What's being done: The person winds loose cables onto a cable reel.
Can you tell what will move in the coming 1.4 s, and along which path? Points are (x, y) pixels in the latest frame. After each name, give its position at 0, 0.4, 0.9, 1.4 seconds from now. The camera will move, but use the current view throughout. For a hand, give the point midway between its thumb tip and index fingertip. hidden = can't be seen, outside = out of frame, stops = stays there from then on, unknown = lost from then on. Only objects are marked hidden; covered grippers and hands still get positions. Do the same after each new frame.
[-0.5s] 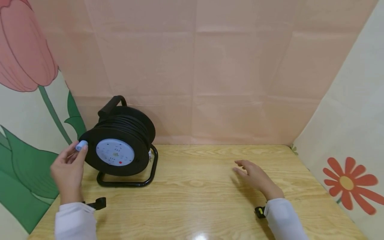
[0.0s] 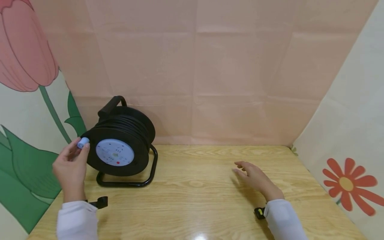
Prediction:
left hand: (94, 141) (97, 139) (99, 137) (102, 136)

